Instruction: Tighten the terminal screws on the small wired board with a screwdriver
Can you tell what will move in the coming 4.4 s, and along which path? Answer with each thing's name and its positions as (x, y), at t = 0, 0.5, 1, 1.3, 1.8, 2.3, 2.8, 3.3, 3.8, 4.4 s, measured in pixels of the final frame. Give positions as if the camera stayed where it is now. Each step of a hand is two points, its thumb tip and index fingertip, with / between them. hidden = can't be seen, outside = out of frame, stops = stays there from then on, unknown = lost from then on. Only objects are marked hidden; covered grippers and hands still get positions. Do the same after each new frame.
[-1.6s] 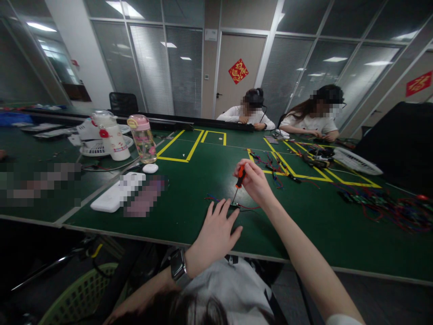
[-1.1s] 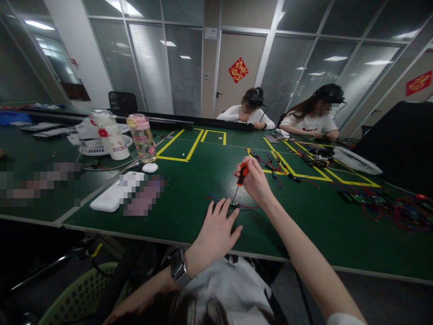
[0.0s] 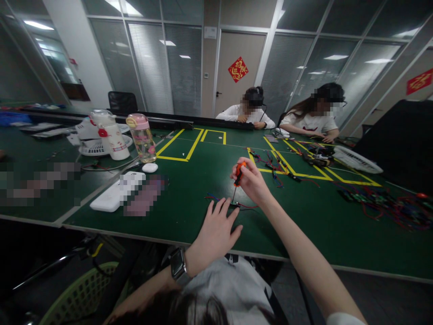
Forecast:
orange and black screwdriver: (237, 181) (236, 182) (232, 182) (206, 203) (241, 177) stops
right hand: (242, 168)/(239, 164) (240, 169)/(238, 164) (231, 176)/(227, 168) (209, 199)/(213, 207) (231, 171)/(239, 186) (237, 170)/(247, 185) (233, 174)/(244, 187) stops

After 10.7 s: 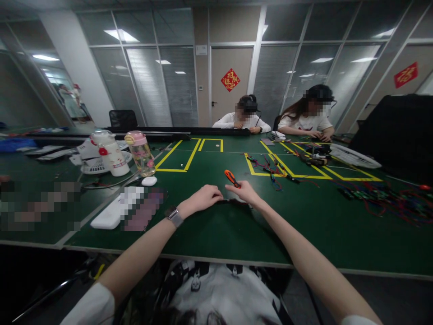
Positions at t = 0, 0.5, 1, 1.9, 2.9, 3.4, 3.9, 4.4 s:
orange and black screwdriver: (236, 184) (254, 176) (244, 179) (260, 169) (241, 184) stops
small board with red and black wires: (225, 201) (224, 201) (226, 199) (225, 199) (224, 205) (226, 205) (230, 211) (322, 217)
left hand: (222, 198)/(223, 201) (219, 193)/(220, 196) (223, 194)/(223, 196) (230, 203)/(230, 196) (229, 211)/(230, 205) (217, 192)/(218, 192) (218, 194)/(220, 194) (220, 197)/(222, 197)
right hand: (225, 188)/(237, 191) (244, 169)/(252, 180) (237, 175)/(237, 184) (253, 169)/(252, 179) (236, 184)/(235, 182) (226, 214)/(224, 202) (233, 216)/(233, 213) (326, 222)/(327, 222)

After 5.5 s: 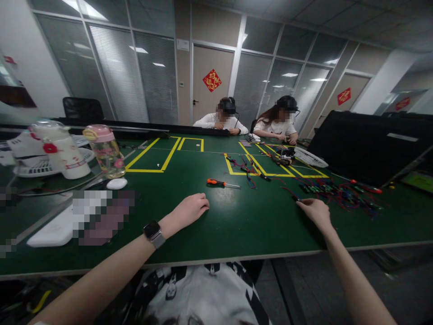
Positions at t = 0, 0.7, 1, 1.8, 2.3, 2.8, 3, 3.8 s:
small board with red and black wires: (296, 199) (290, 203) (291, 203) (297, 203) (296, 204) (302, 192) (300, 188) (298, 187)
left hand: (207, 208)/(208, 209) (208, 203)/(209, 205) (210, 203)/(208, 207) (296, 202)/(295, 204) (294, 200)/(295, 202) (267, 211)/(268, 213) (258, 227)/(260, 229) (253, 234)/(252, 235)
right hand: (297, 201)/(300, 203) (292, 206)/(295, 205) (292, 206)/(295, 205) (293, 206)/(294, 206) (294, 206)/(295, 206) (298, 194)/(301, 197) (296, 188)/(301, 191) (268, 177)/(268, 177)

